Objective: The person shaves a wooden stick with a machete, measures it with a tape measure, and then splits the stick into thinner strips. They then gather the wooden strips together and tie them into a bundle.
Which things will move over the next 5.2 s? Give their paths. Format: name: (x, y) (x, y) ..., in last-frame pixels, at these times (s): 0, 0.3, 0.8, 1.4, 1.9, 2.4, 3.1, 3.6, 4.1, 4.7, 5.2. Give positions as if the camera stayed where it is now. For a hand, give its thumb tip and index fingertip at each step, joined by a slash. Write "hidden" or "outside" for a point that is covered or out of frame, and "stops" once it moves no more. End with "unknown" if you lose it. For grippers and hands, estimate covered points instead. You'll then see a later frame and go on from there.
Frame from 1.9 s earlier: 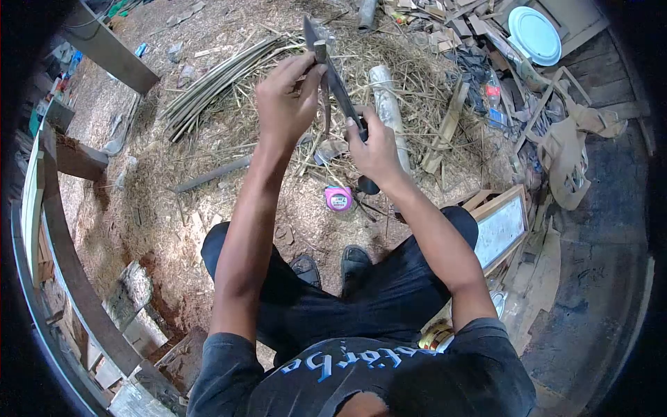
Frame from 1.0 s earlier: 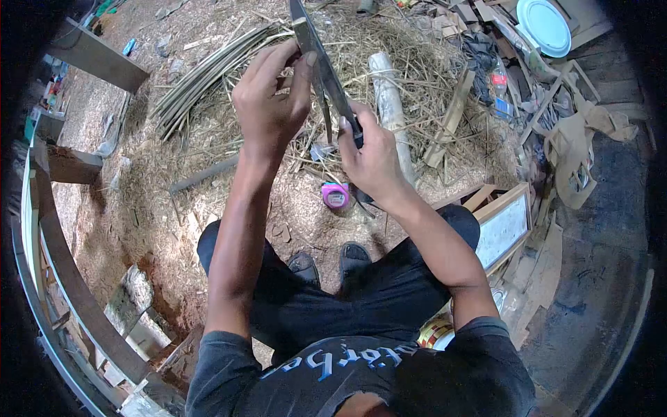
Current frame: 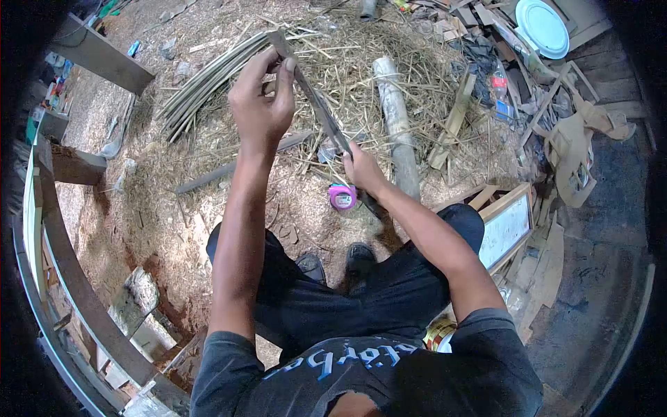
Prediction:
machete with a black handle: (339, 138) (342, 144) (348, 151) (354, 159) (361, 118) (356, 51) (359, 62) (369, 51) (336, 90) (401, 34) (329, 90)
long thin wooden stick: (312, 99) (315, 108) (316, 112) (325, 120) (313, 89) (313, 134) (339, 149) (341, 149) (346, 153) (342, 159) (331, 151)
left hand: (291, 59)/(285, 48) (296, 63)/(290, 51) (296, 63)/(288, 51) (303, 65)/(297, 53) (325, 89)/(327, 88) (314, 90)/(321, 72) (356, 129)/(362, 128) (354, 129)/(365, 132) (356, 141)/(367, 143) (353, 146)/(366, 146) (339, 128)/(344, 113)
right hand: (346, 156)/(345, 147) (349, 156)/(348, 148) (355, 169)/(354, 162) (358, 175)/(359, 173) (364, 137)/(373, 138) (373, 87)/(386, 98) (389, 78)/(398, 86) (394, 70)/(405, 72) (373, 86)/(379, 86) (418, 63)/(426, 73) (372, 92)/(374, 93)

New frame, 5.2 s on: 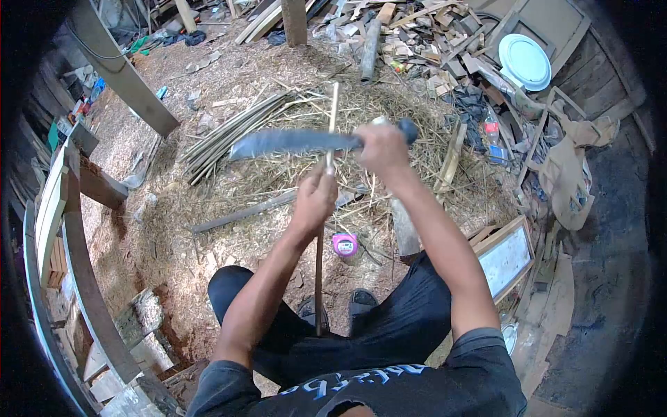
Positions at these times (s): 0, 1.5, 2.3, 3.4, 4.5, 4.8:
machete with a black handle: (325, 141) (382, 91) (356, 99) (363, 84) stops
long thin wooden stick: (326, 188) (312, 171) (323, 142) (334, 143) (341, 146) (343, 146)
left hand: (331, 168)/(336, 158) (312, 145)/(327, 140) (326, 142)/(328, 130) (336, 146)/(332, 134) (343, 149)/(341, 137) (344, 149)/(340, 138)
right hand: (359, 141)/(360, 141) (383, 118)/(389, 126) (356, 133)/(362, 148) (340, 119)/(342, 115) (357, 111)/(356, 100) (358, 111)/(359, 97)

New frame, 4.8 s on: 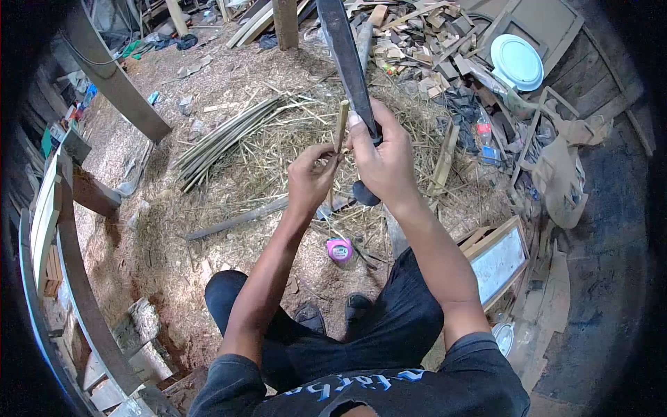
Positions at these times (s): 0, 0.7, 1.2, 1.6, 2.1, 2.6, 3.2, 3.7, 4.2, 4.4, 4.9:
machete with a black handle: (357, 89) (362, 92) (362, 83) (366, 83) (355, 120) (337, 165) (344, 170) (371, 102) (296, 181) (336, 128) (303, 167)
long thin wooden stick: (337, 154) (340, 156) (345, 158) (347, 150) (343, 142) (333, 143) (312, 142) (301, 171) (307, 225) (302, 244) (297, 231)
left hand: (337, 157)/(333, 146) (344, 160)/(340, 150) outside outside (364, 40)/(363, 32) (333, 93)/(336, 81) (312, 138)/(321, 137) (288, 134)/(297, 118) (313, 185)/(319, 180) (312, 202)/(319, 184) (307, 198)/(314, 195)
right hand: (352, 120)/(353, 106) (367, 121)/(368, 122) (373, 120)/(376, 137) (376, 119)/(382, 134) (358, 139)/(363, 151) (337, 180)/(338, 186) (346, 188)/(353, 191) (369, 128)/(379, 145) (330, 180)/(340, 176) (354, 159)/(362, 159) (334, 183)/(344, 180)

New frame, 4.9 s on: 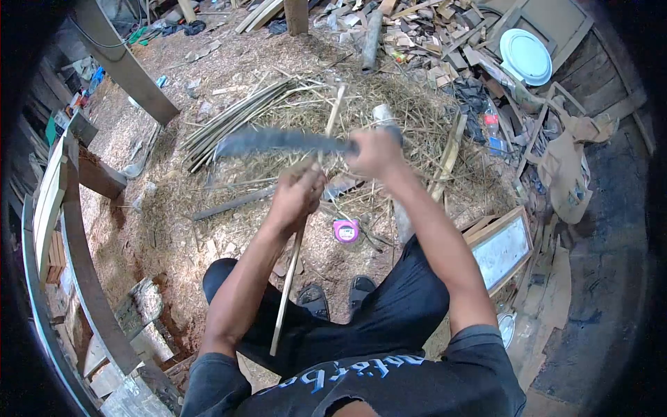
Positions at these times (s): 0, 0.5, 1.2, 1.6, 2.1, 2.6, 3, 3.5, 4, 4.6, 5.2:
machete with a black handle: (315, 142) (325, 133) (329, 113) (368, 111) (382, 93) (326, 115) (308, 154) (331, 127) (397, 84) (306, 145) (313, 137)
long thin wooden stick: (307, 203) (310, 201) (266, 131) (298, 160) (335, 155) (323, 141) (317, 143) (329, 140) (345, 147) (313, 143) (311, 144)
left hand: (319, 170)/(325, 168) (323, 166)/(332, 155) (279, 129)/(277, 115) (318, 157)/(320, 138) (323, 173)/(336, 160) (317, 168)/(321, 152) (313, 167)/(319, 165) (323, 166)/(328, 151) (327, 170)/(342, 162) (307, 158)/(315, 165) (307, 159)/(311, 171)
right hand: (345, 158)/(355, 156) (356, 141)/(359, 140) (323, 136)/(331, 153) (346, 120)/(348, 127) (367, 108)/(363, 119) (345, 138)/(355, 141) (338, 155)/(347, 155) (356, 143)/(358, 146) (380, 102)/(374, 109) (329, 163)/(335, 166) (336, 155)/(340, 160)

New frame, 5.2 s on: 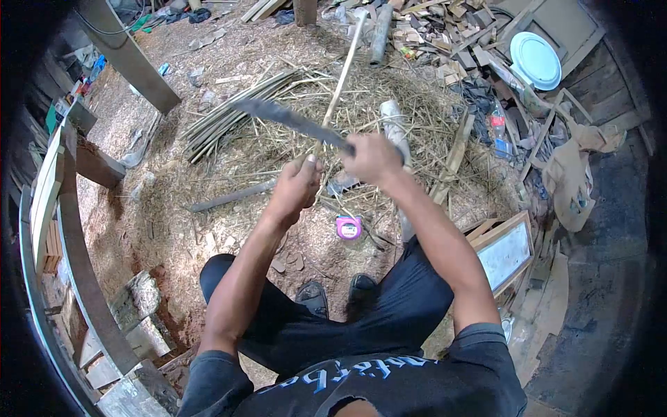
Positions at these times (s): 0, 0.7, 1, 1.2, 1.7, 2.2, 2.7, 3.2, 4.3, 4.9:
machete with a black handle: (321, 132) (341, 117) (369, 84) (394, 77) (316, 144) (336, 115) (362, 96) (348, 102) (340, 134) (338, 120)
long thin wooden stick: (320, 141) (328, 140) (348, 139) (349, 145) (322, 141) (322, 149) (327, 159) (321, 154) (316, 152) (304, 164)
left hand: (315, 156)/(319, 169) (320, 161)/(322, 177) (330, 169)/(332, 184) (329, 175)/(331, 190) (316, 156)/(321, 169) (316, 163)/(320, 179) (323, 173)/(326, 187) (314, 167)/(316, 175) (317, 156)/(331, 164) (306, 160)/(311, 173)
right hand: (344, 153)/(348, 157) (362, 131)/(366, 134) (370, 110)/(370, 122) (375, 104)/(378, 113) (344, 154)/(352, 154) (362, 139)/(364, 145) (369, 127)/(374, 134) (367, 138)/(368, 142) (348, 150)/(353, 156) (362, 134)/(368, 135)

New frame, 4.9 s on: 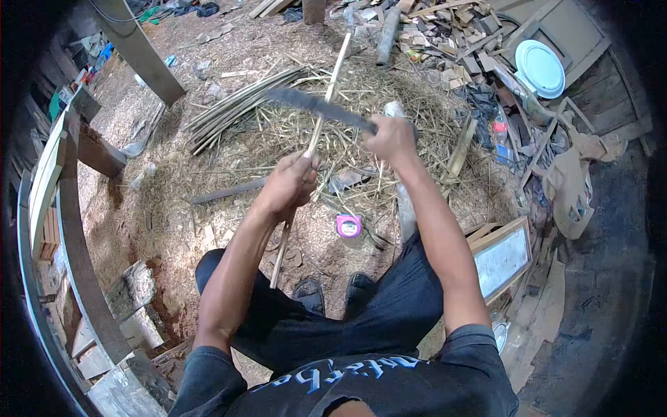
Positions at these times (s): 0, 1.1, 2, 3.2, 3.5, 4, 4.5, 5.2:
machete with a black handle: (344, 116) (335, 122) (390, 116) (355, 112) (363, 88) (342, 128) (322, 136) (352, 107)
long thin wooden stick: (310, 156) (320, 158) (328, 155) (329, 173) (337, 172) (323, 178) (312, 183) (313, 187)
left hand: (312, 153)/(317, 165) (321, 159)/(327, 171) (331, 154)/(342, 161) (331, 174)/(332, 190) (337, 173)/(339, 188) (328, 154)/(343, 149) (320, 158)/(334, 150) (324, 162)/(335, 150)
right hand: (367, 131)/(374, 132) (355, 142)/(363, 145) (395, 121)/(395, 125) (376, 130)/(379, 133) (366, 120)/(368, 130) (346, 141)/(348, 148) (351, 142)/(357, 144) (366, 129)/(371, 135)

